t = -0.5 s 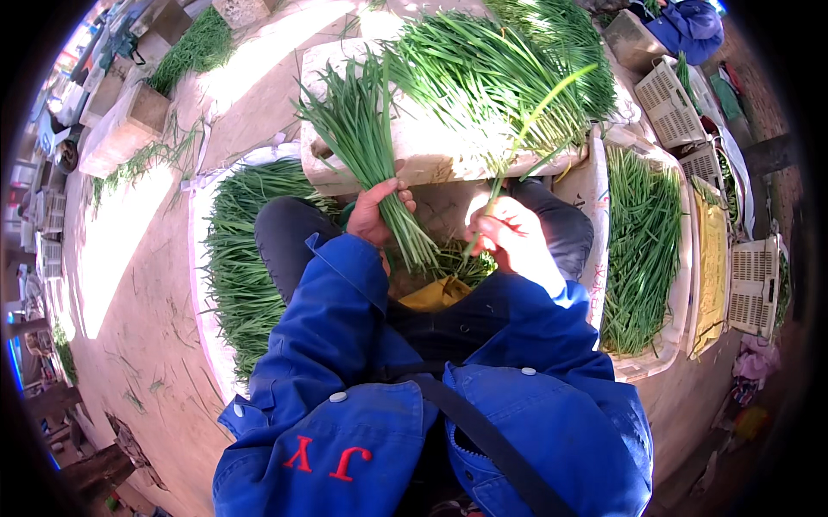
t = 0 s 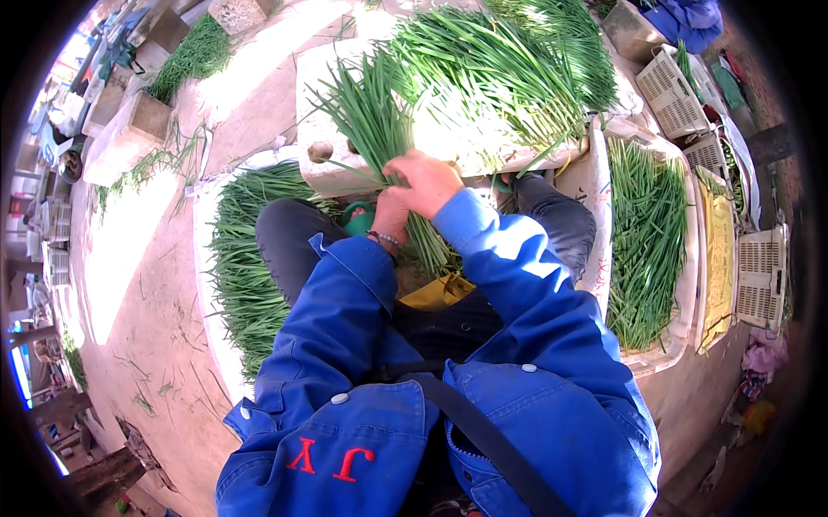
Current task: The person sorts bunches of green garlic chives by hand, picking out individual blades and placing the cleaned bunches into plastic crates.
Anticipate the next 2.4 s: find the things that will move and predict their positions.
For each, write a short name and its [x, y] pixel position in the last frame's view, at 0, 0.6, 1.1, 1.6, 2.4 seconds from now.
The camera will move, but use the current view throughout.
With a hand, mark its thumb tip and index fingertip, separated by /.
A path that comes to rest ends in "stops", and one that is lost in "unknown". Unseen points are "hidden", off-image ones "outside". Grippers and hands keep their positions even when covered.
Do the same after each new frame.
bunch of green garlic chives: [383, 145] [391, 158] [382, 155] [358, 146] [389, 131]
left hand: [417, 185]/[415, 178] [385, 174]/[422, 173] [401, 178]/[409, 168] [375, 166]/[386, 137] [423, 213]/[421, 198]
right hand: [397, 189]/[395, 174] [422, 171]/[419, 163] [437, 253]/[441, 238] [441, 228]/[436, 211] [439, 143]/[440, 136]

